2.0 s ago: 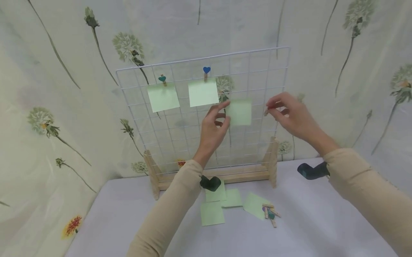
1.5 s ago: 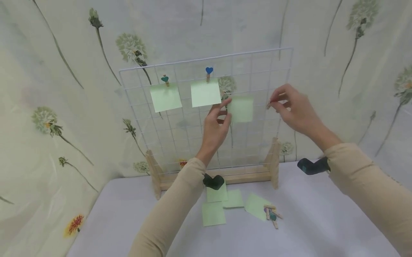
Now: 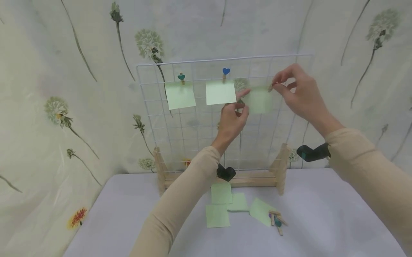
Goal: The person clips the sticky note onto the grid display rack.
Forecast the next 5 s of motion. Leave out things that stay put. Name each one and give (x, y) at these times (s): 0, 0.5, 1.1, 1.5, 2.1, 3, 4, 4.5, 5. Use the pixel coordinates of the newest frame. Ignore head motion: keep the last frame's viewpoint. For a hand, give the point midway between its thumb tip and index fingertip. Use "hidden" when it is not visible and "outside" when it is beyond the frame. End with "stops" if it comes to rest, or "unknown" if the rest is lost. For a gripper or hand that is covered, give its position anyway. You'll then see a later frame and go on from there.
light green sticky note: (259, 101) (257, 97) (255, 93) stops
wooden clip with red heart: (271, 88) (269, 81) (264, 73) stops
left hand: (255, 100) (252, 96) (250, 93) (250, 93) (250, 93) (251, 94) (247, 107) (243, 110) (238, 117)
right hand: (283, 85) (282, 79) (278, 71) (273, 70) (271, 72) (271, 74) (275, 80) (275, 94) (277, 116)

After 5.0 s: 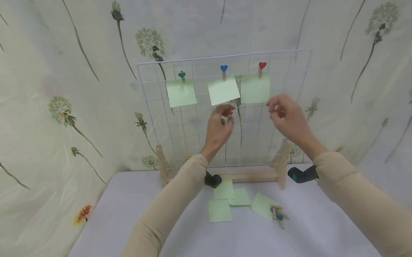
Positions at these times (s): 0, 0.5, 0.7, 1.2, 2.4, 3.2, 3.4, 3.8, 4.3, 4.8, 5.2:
left hand: (239, 114) (236, 123) (238, 129) (225, 156) (215, 183) (220, 190) (223, 195) (224, 202) (221, 202) (220, 203) (216, 197)
right hand: (278, 112) (275, 132) (274, 144) (276, 167) (296, 192) (294, 200) (293, 202) (292, 202) (288, 202) stops

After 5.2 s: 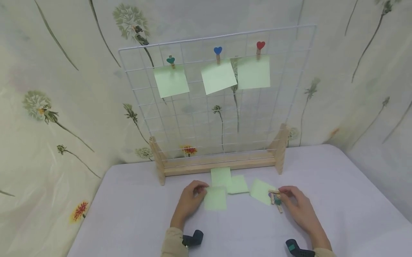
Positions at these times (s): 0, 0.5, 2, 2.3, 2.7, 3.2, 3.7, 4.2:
light green sticky note: (215, 198) (208, 185) (196, 160) (195, 155) (193, 146) (191, 141) (187, 136) (184, 135)
left hand: (214, 187) (205, 178) (195, 158) (194, 153) (192, 145) (190, 140) (185, 136) (184, 138)
right hand: (285, 188) (284, 188) (281, 191) (280, 192) (279, 194) stops

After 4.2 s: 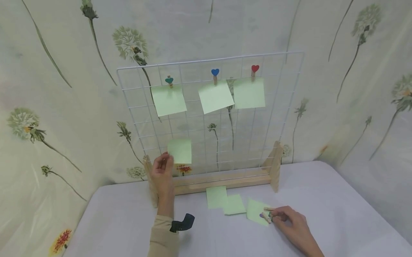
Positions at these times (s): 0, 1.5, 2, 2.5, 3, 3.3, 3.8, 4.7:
wooden clip with teal heart: (272, 215) (283, 208) (286, 203) (292, 202) (296, 203) (291, 203) (285, 198) (268, 180)
right hand: (279, 213) (288, 200) (289, 198) (294, 196) (295, 196) (296, 195) (286, 193) (273, 177)

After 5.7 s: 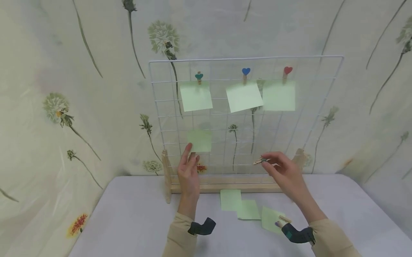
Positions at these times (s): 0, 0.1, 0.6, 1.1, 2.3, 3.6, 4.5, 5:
wooden clip with teal heart: (261, 161) (258, 159) (246, 151) (230, 142) (213, 135) (211, 128) (208, 127) (207, 127)
right hand: (268, 160) (266, 158) (253, 150) (239, 141) (220, 135) (220, 125) (215, 126) (215, 127)

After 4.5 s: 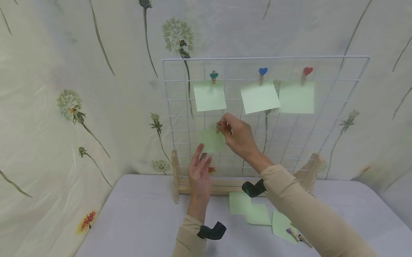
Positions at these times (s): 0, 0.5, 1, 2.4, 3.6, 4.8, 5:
left hand: (211, 151) (211, 151) (211, 151) (223, 158) (242, 179) (236, 189) (237, 190)
right hand: (228, 128) (227, 128) (226, 127) (246, 153) (283, 181) (309, 204) (308, 207)

